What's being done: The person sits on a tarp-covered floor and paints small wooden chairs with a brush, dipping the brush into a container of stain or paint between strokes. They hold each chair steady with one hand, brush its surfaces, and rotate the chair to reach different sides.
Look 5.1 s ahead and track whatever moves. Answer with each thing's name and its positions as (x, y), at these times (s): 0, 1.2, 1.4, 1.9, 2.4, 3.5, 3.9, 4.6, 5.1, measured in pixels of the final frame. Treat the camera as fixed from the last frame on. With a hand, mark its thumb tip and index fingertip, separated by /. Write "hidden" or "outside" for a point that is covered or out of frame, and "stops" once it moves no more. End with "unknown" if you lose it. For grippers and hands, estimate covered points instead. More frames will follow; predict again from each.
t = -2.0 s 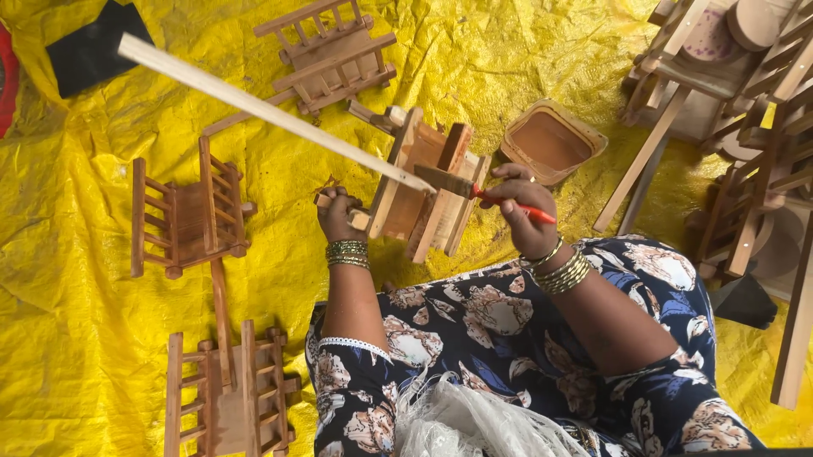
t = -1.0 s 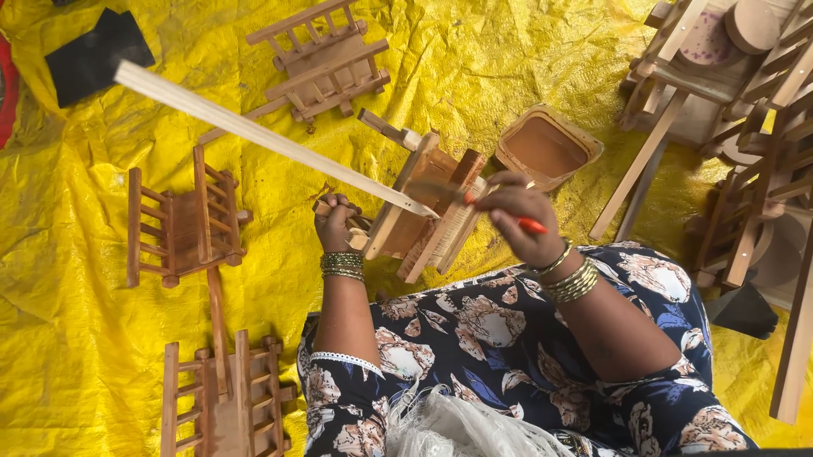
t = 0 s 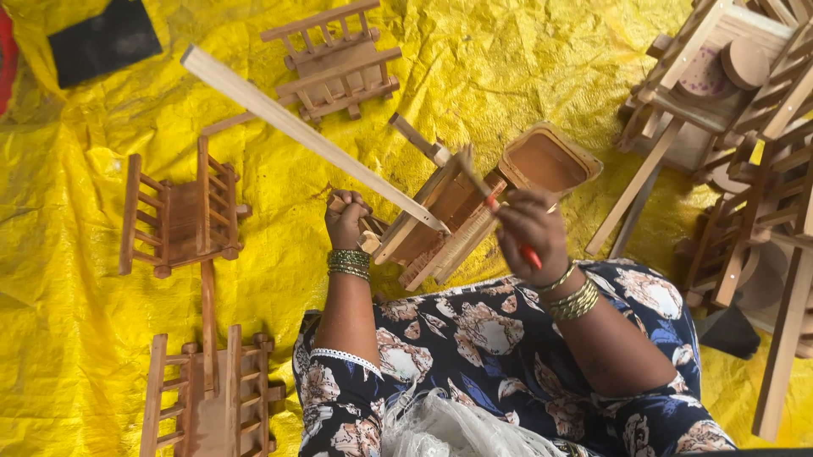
wooden toy cart with long pale handle: (429, 218) (424, 193) (419, 182) (408, 182) (413, 186) (423, 186) stops
paintbrush with orange-red handle: (495, 208) (464, 224) (482, 206) (429, 252) (436, 263) (479, 213) (481, 212) (480, 211) (476, 217)
right hand: (500, 227)/(495, 212) (475, 244)/(464, 232) (491, 221)/(484, 211) (437, 272)/(429, 245) (449, 282)/(440, 261) (482, 235)/(477, 217) (487, 221)/(483, 211) (484, 217)/(480, 211) (477, 225)/(471, 215)

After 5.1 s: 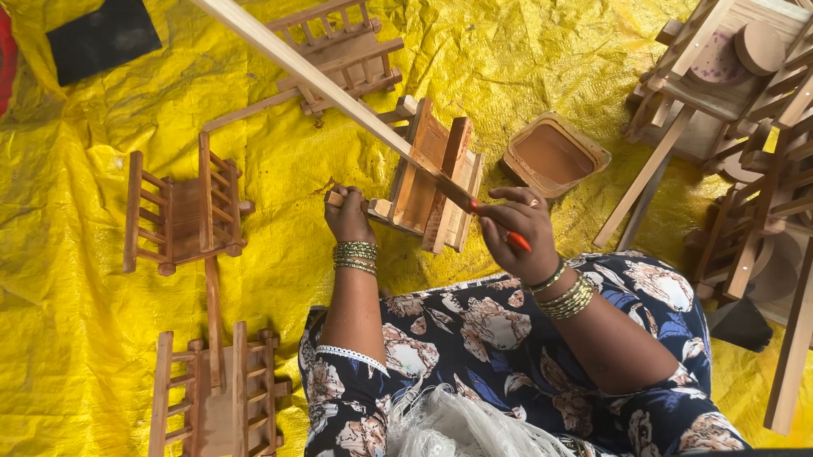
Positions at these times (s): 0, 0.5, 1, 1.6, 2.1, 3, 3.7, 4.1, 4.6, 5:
wooden toy cart with long pale handle: (422, 175) (416, 177) (416, 180) (419, 180) (417, 180) (422, 173) (428, 175) (427, 176) (424, 179) (448, 193)
paintbrush with orange-red handle: (480, 211) (463, 209) (481, 198) (483, 202) (464, 209) (447, 205) (471, 213) (475, 213) (483, 213) (511, 158)
left hand: (356, 192)/(346, 195) (351, 194)/(341, 196) (349, 192)/(341, 193) (355, 190)/(348, 192) (356, 188)/(345, 188) (366, 181)/(345, 178) (369, 181)/(351, 175) (369, 182)/(353, 175) (365, 186)/(351, 182) (380, 185)/(368, 180)
right hand: (481, 219)/(475, 208) (472, 222)/(468, 210) (484, 210)/(481, 202) (486, 213)/(483, 205) (471, 224)/(467, 216) (457, 225)/(454, 210) (475, 234)/(466, 220) (480, 231)/(472, 218) (490, 227)/(483, 214) (512, 167)/(508, 163)

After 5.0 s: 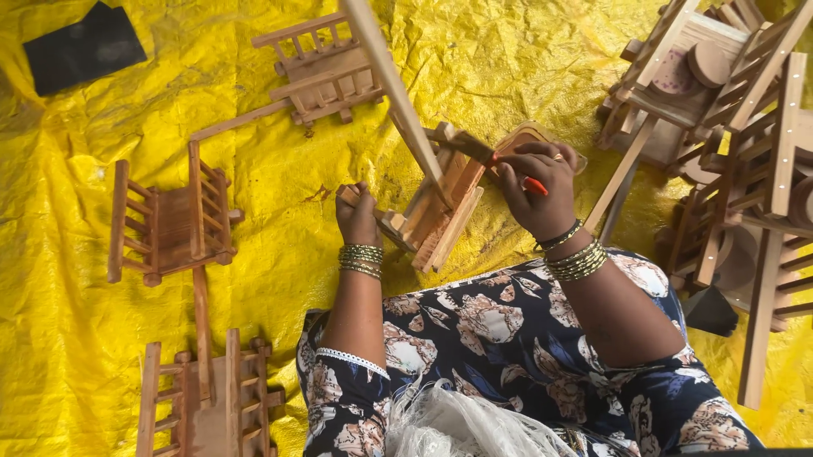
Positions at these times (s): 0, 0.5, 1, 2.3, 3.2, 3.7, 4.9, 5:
wooden toy cart with long pale handle: (434, 201) (446, 206) (443, 205) (431, 205) (412, 207) (406, 203) (417, 203) (422, 203)
paintbrush with orange-red handle: (497, 163) (513, 174) (510, 188) (498, 201) (497, 207) (503, 169) (498, 188) (515, 178)
left hand: (368, 193)/(357, 188) (386, 199)/(377, 189) (381, 199)/(373, 190) (370, 204)/(366, 201) (341, 211)/(338, 210) (336, 216)/(327, 210) (353, 210)/(345, 205) (356, 210)/(348, 205)
right hand: (498, 171)/(493, 167) (520, 168)/(516, 176) (522, 180)/(514, 185) (506, 198)/(501, 199) (508, 203)/(499, 202) (511, 182)/(502, 172) (505, 197)/(496, 190) (517, 193)/(509, 185)

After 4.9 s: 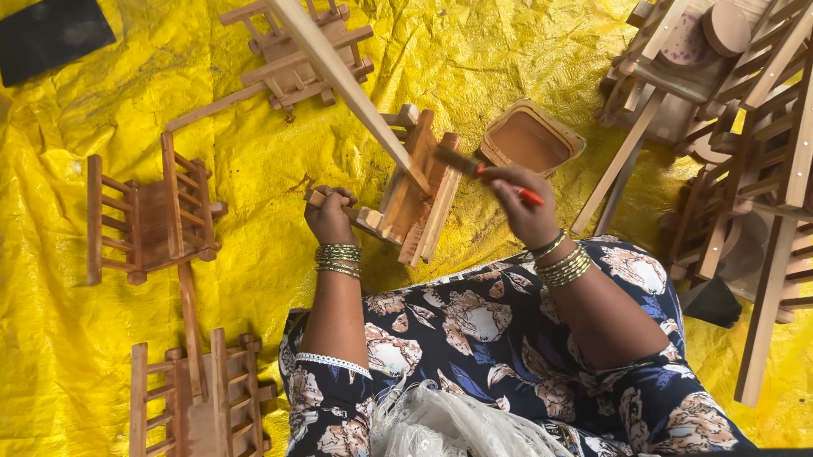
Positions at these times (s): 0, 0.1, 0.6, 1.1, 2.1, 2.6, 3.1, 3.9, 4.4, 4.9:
wooden toy cart with long pale handle: (406, 188) (412, 187) (423, 196) (437, 193) (420, 178) (408, 186) (417, 185) (432, 184) (452, 184) (456, 185)
paintbrush with orange-red handle: (488, 175) (505, 163) (499, 182) (538, 227) (561, 149) (550, 156) (586, 148) (604, 146) (590, 214) (506, 224)
left hand: (340, 197)/(331, 193) (343, 197)/(335, 192) (357, 200)/(352, 199) (370, 191)/(373, 192) (349, 170)/(348, 176) (334, 184)/(331, 183) (346, 177)/(352, 185) (367, 175)/(370, 192) (395, 175)/(396, 188) (405, 175)/(405, 188)
right hand: (495, 185)/(486, 177) (508, 180)/(500, 171) (506, 184)/(497, 176) (543, 235)/(539, 227) (562, 145)/(569, 141) (556, 148)/(559, 149) (606, 135)/(602, 137) (635, 142)/(627, 149) (637, 213)/(620, 217) (510, 234)/(513, 227)

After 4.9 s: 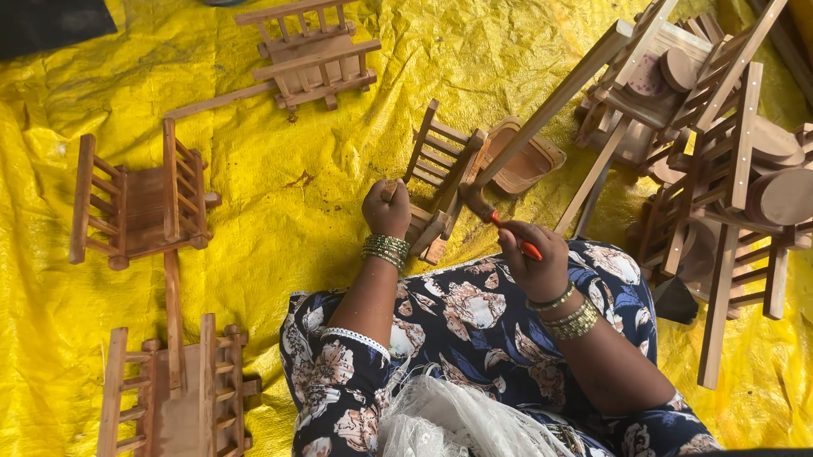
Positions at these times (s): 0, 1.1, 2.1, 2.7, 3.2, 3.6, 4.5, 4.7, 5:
wooden toy cart with long pale handle: (447, 193) (455, 192) (428, 185) (429, 184) (429, 185) (423, 182) stops
paintbrush with orange-red handle: (498, 222) (475, 232) (470, 247) (470, 255) (474, 220) (462, 260) (457, 267) (478, 257) (466, 258)
left hand: (400, 181)/(398, 193) (407, 180)/(403, 197) (381, 180)/(381, 194) (378, 179)/(376, 195) (379, 180)/(377, 196) (369, 178)/(368, 194) (367, 178)/(366, 194) (368, 177)/(369, 193) (354, 178)/(356, 189)
right hand: (502, 232)/(504, 225) (468, 243)/(474, 241) (478, 274)/(472, 247) (478, 282)/(467, 260) (474, 246)/(473, 224) (473, 282)/(465, 261) (470, 291)/(464, 271) (482, 278)/(478, 259) (477, 281)/(471, 260)

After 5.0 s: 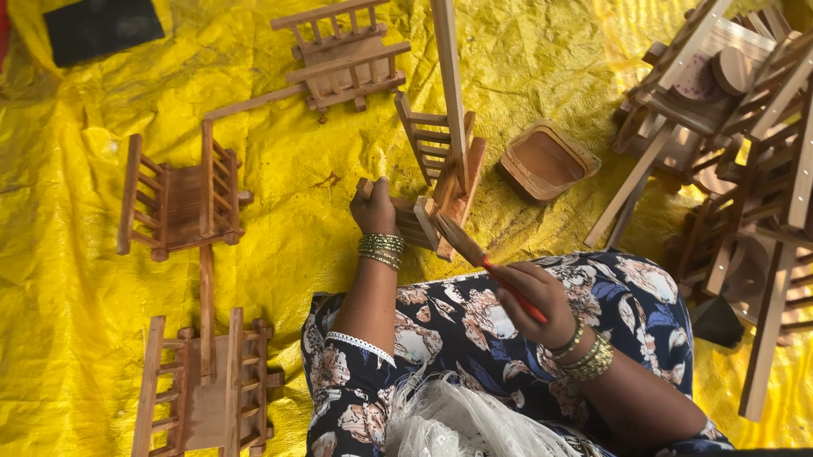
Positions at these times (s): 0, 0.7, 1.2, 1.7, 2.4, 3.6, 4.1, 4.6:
wooden toy cart with long pale handle: (445, 185) (427, 179) (431, 180) (432, 180) (427, 179) (419, 179) stops
paintbrush with orange-red handle: (489, 265) (475, 245) (474, 227) (451, 254) (459, 238) (471, 226) (462, 208) (468, 213)
left hand: (381, 179)/(382, 190) (362, 176)/(364, 184) (363, 174)/(366, 184) (364, 174)/(367, 184) (359, 172)/(362, 180) (352, 176)/(352, 180) stops
right hand: (499, 290)/(495, 267) (481, 273)/(474, 254) (478, 251)/(472, 235) (461, 279)/(455, 261) (462, 263)/(457, 247) (476, 249)/(471, 233) (468, 230)/(464, 213) (471, 230)/(468, 214)

